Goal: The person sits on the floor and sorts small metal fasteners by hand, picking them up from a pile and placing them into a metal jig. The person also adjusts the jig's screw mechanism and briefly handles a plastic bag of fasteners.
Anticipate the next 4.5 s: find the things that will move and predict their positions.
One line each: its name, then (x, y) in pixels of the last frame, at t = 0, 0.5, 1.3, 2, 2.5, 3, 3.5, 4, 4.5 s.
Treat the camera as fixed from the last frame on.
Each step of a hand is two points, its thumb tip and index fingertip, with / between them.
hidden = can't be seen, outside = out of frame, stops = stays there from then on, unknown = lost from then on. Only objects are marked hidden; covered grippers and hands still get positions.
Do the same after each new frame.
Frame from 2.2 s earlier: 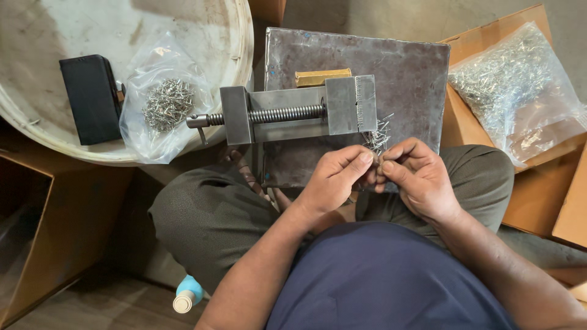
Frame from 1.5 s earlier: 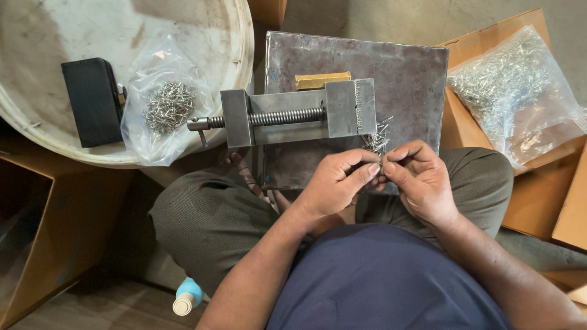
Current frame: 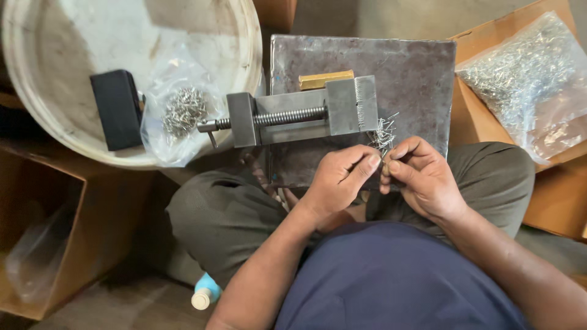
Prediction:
left hand: (374, 159)/(381, 162) (391, 174)/(394, 167) (375, 168)/(374, 162) (370, 171)/(368, 167) (374, 207)/(378, 199) (364, 209)/(364, 205) (379, 161)/(374, 160) (375, 164)/(372, 152) (384, 165)/(388, 155)
right hand: (397, 165)/(396, 155) (395, 165)/(391, 157) (380, 169)/(379, 161) (388, 171)/(380, 165) (378, 197)/(375, 195) (374, 195)/(368, 197) (390, 161)/(381, 158) (389, 166)/(382, 161) (389, 169)/(381, 163)

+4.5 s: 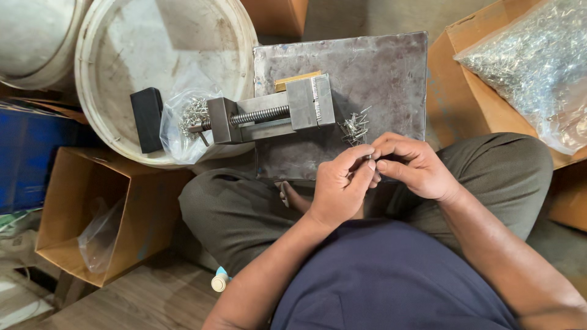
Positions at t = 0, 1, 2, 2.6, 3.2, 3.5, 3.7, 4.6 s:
small silver metal pin: (371, 157) (371, 160) (365, 152) (321, 133) (320, 131) hidden hidden hidden
left hand: (372, 163)/(377, 152) (373, 166)/(371, 153) (360, 161)/(363, 151) (338, 161)/(338, 146) (339, 161)/(340, 146) (337, 157)/(336, 144) stops
right hand: (381, 166)/(373, 161) (380, 170)/(372, 164) (376, 151)/(374, 149) (328, 134)/(328, 128) (329, 135)/(327, 127) (361, 129)/(358, 117) (355, 132)/(354, 121) (333, 113)/(344, 105)

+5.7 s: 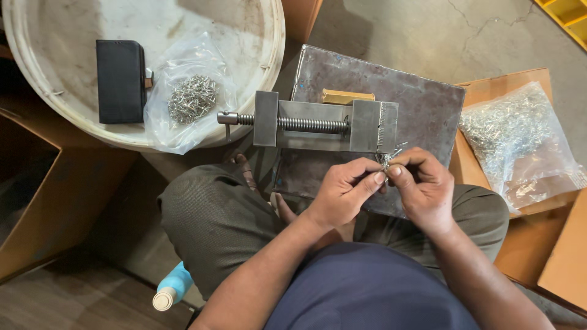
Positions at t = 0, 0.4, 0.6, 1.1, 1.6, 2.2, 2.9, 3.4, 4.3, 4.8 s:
small silver metal pin: (384, 169) (389, 167) (388, 151) (383, 147) hidden hidden hidden hidden hidden hidden
small silver metal pin: hidden hidden hidden hidden hidden hidden hidden (386, 170) (398, 184) (388, 179)
left hand: (382, 177)/(389, 175) (384, 179)/(387, 168) (384, 177)/(384, 164) (386, 177)/(384, 161) (380, 171)/(377, 163) (381, 169)/(377, 166) (382, 169)/(379, 165) (382, 170)/(380, 165) (395, 185)/(395, 172) (385, 181)/(389, 188)
right hand: (394, 167)/(395, 165) (397, 167)/(400, 163) (399, 152)/(403, 148) (391, 151)/(393, 143) (408, 163)/(410, 157) (389, 174)/(395, 166) (395, 175)/(399, 166) (390, 176)/(392, 170) (405, 187)/(403, 187) (394, 184)/(398, 178)

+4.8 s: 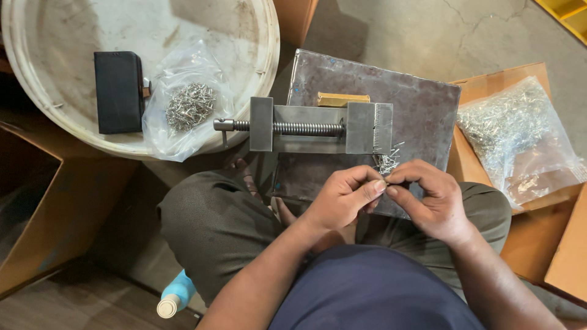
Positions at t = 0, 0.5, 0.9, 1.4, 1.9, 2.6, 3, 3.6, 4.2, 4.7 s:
small silver metal pin: (385, 183) (387, 173) (382, 174) (383, 175) (382, 176) (384, 150) (377, 152) hidden hidden hidden
left hand: (382, 185)/(387, 192) (381, 184)/(379, 168) (381, 187)/(381, 159) (383, 188)/(380, 153) (381, 185)/(377, 154) (379, 180)/(376, 166) (379, 181)/(376, 167) (377, 179)/(373, 169) (381, 180)/(376, 171) (386, 183)/(381, 169)
right hand: (392, 188)/(395, 182) (391, 172)/(398, 166) (383, 171)/(392, 166) (384, 172)/(393, 164) (382, 172)/(394, 169) (396, 151)/(399, 145) (386, 155)/(388, 149) (413, 154)/(414, 148) (401, 169)/(402, 164) (406, 168)/(410, 165)

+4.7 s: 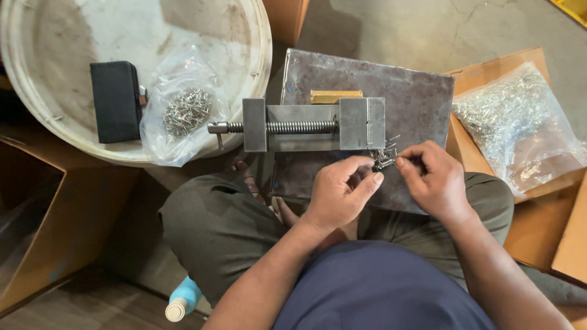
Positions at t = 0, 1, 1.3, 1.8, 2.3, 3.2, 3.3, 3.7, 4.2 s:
steel vise screw with T-handle: (222, 128) (222, 128) (234, 120) (241, 112) (228, 113) (242, 112) (239, 113) stops
left hand: (379, 177)/(374, 163) (315, 159)/(313, 162) (216, 101)/(223, 117) (238, 101)/(237, 92) (236, 126)/(227, 108) (222, 119)/(219, 103) (226, 120)/(224, 107) (234, 128)/(225, 118) (234, 89)/(246, 106)
right hand: (401, 160)/(405, 157) (405, 167)/(415, 151) (407, 163)/(421, 144) (406, 164)/(412, 151) (408, 165)/(413, 156) stops

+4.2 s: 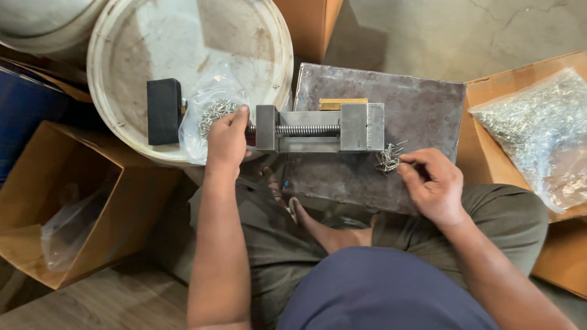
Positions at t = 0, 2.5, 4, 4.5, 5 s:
right hand: (403, 164)/(406, 158) (263, 156)/(253, 143) (375, 149)/(385, 128) unknown

